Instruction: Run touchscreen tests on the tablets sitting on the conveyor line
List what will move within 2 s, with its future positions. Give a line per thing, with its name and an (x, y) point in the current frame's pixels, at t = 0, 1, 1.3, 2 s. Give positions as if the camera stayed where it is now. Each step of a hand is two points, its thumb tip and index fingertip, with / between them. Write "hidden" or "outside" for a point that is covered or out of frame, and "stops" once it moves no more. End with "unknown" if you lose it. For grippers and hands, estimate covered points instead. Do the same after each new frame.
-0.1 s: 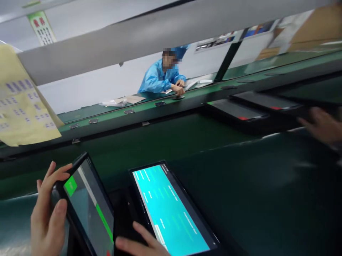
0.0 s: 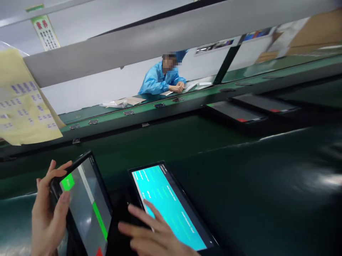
black-framed touchscreen tablet: (85, 208) (99, 220) (101, 228) (101, 228)
left hand: (65, 188)/(66, 176) (83, 169)/(89, 174) (89, 187)/(90, 182) (56, 185)/(55, 178)
right hand: (144, 233)/(136, 235) (162, 174)/(154, 167) (161, 176)/(154, 170) (162, 218)/(160, 184)

